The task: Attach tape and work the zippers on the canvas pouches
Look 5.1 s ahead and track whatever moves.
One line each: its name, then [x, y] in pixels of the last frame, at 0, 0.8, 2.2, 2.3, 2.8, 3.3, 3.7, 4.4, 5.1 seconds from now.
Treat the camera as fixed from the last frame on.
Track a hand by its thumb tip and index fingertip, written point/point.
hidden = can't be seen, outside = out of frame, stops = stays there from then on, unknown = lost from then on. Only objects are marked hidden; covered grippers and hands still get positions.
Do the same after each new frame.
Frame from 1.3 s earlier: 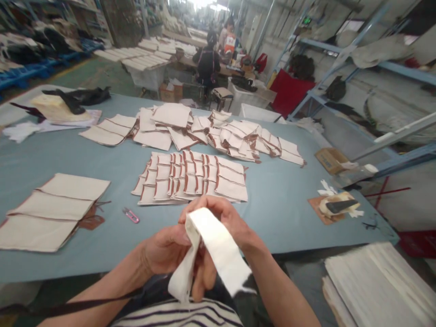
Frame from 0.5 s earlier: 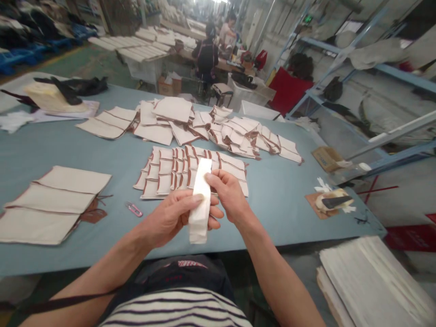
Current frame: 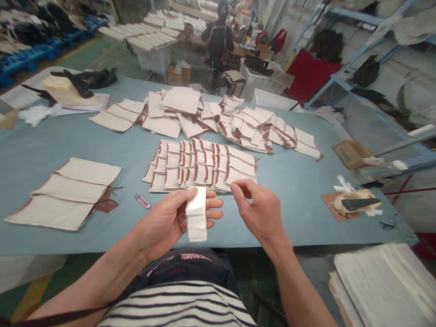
bundle of white tape strips: [196, 214] [207, 206] [217, 216] [215, 214] [199, 207] [182, 200] [169, 195] [174, 182] [184, 201]
white tape strip: hidden hidden [242, 166] [238, 163] [203, 143] [200, 121] [194, 154] [197, 157] [197, 157]
left hand: [201, 191]/[214, 197] [215, 190]/[213, 207] [218, 218]/[214, 247] [217, 219]/[212, 247] unknown
right hand: [227, 189]/[229, 198] [211, 196]/[209, 206] [254, 134]/[253, 142] [252, 130]/[252, 137] [207, 110]/[207, 115] [197, 111]/[198, 117] [196, 165]/[198, 167] [197, 190]/[193, 174] [194, 199]/[189, 208]

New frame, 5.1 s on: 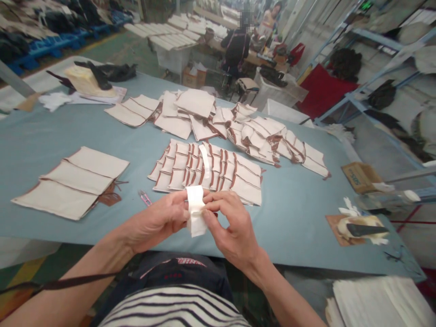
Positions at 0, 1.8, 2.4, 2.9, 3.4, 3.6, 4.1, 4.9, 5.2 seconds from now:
bundle of white tape strips: [196, 210] [189, 195] [191, 188] [196, 193] [200, 212] [189, 219] [180, 214] [164, 195] [162, 192]
white tape strip: hidden [222, 133] [217, 159] stops
white tape strip: hidden hidden hidden hidden hidden [203, 202] [197, 156] [189, 148] [188, 159]
left hand: [198, 216]/[210, 203] [194, 201]/[198, 199] [197, 189]/[199, 187] [194, 186]/[203, 178] [203, 200]/[217, 202] [203, 218]/[206, 224] [177, 219]/[188, 234] [168, 190]/[174, 201] [168, 187]/[173, 197]
right hand: [206, 209]/[201, 218] [227, 122]/[224, 127] [213, 175]/[212, 169] [232, 190]/[227, 184] [207, 211]/[205, 221] [206, 195]/[207, 204] [200, 126]/[202, 131] [190, 154]/[191, 158] [187, 176]/[184, 178]

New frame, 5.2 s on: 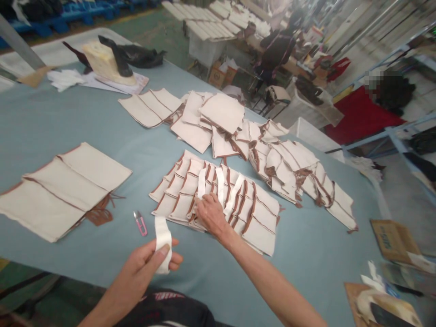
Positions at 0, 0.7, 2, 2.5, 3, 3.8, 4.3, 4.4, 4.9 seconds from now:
bundle of white tape strips: [163, 244] outside outside outside [225, 256] [214, 283] outside outside outside
white tape strip: hidden hidden [259, 238] [303, 175] [275, 178] [243, 204] stops
left hand: [172, 245]/[175, 247] [171, 265]/[211, 289] outside outside [233, 257]/[231, 265] [227, 273]/[224, 273] [218, 274]/[260, 323] [223, 283]/outside outside
right hand: [195, 207]/[192, 208] outside [305, 211]/[295, 212] [335, 164]/[322, 171] [288, 179]/[283, 182] [233, 237]/[236, 229] outside outside outside

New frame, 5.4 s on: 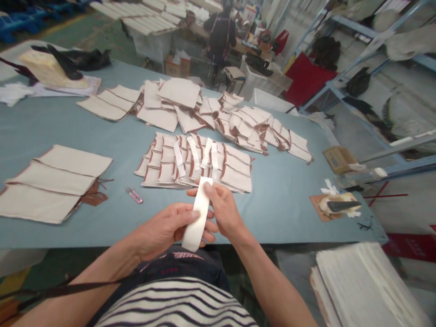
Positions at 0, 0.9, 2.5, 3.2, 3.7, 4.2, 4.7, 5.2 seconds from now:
bundle of white tape strips: [198, 214] [198, 211] [215, 206] [207, 193] [202, 184] [197, 188] [207, 216] [202, 222]
white tape strip: hidden hidden [244, 154] [240, 129] [223, 159] stops
left hand: [205, 214]/[210, 223] [200, 198]/[209, 197] [215, 208]/[212, 231] unknown
right hand: [204, 176]/[191, 189] [201, 214]/[202, 217] [263, 125]/[259, 130] [243, 122]/[241, 126] [221, 174]/[222, 173] [229, 194]/[224, 190] [207, 199]/[205, 208] [209, 191]/[207, 203]

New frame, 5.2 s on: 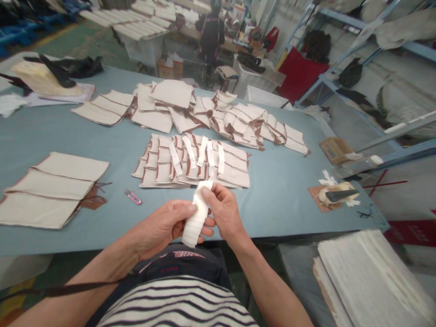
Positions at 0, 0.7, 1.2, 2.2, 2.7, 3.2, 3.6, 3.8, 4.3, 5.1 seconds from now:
bundle of white tape strips: [197, 214] [203, 211] [205, 209] [212, 192] [215, 188] [207, 186] [209, 189] [208, 189] [198, 185] [195, 190]
white tape strip: hidden hidden hidden [239, 155] [237, 144] [235, 134] [229, 156] [229, 156] [229, 160] [229, 160]
left hand: [204, 206]/[210, 219] [212, 199]/[209, 209] [216, 193]/[215, 216] [214, 193]/[207, 213] [216, 195]/[211, 214] [212, 183]/[208, 202] [214, 186]/[210, 202] [214, 184]/[209, 202] [203, 172]/[204, 183] [204, 184]/[195, 201]
right hand: [203, 184]/[202, 197] [211, 202]/[207, 208] [215, 195]/[214, 205] [248, 133]/[248, 142] [248, 118]/[251, 118] [241, 126]/[240, 129] [229, 162]/[230, 162] [227, 166]/[228, 165] [240, 173]/[238, 169] [200, 191]/[195, 191]

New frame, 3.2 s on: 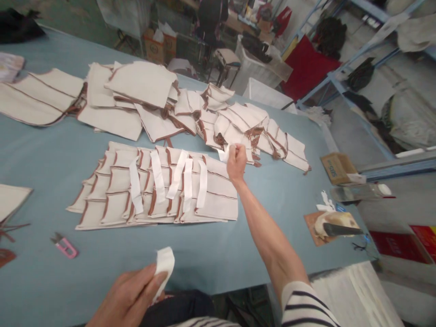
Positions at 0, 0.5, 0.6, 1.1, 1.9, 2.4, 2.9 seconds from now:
bundle of white tape strips: [163, 268] [165, 275] [160, 284] [125, 317] outside outside outside
white tape strip: [224, 154] [214, 181] [214, 182] [213, 188] stops
left hand: [167, 273]/[162, 297] [170, 279]/[165, 295] [167, 285]/[161, 304] [129, 307]/[150, 284] outside outside outside
right hand: [232, 145]/[230, 149] [213, 191]/[215, 189] [209, 198]/[211, 194] [222, 231]/[220, 218] outside outside outside

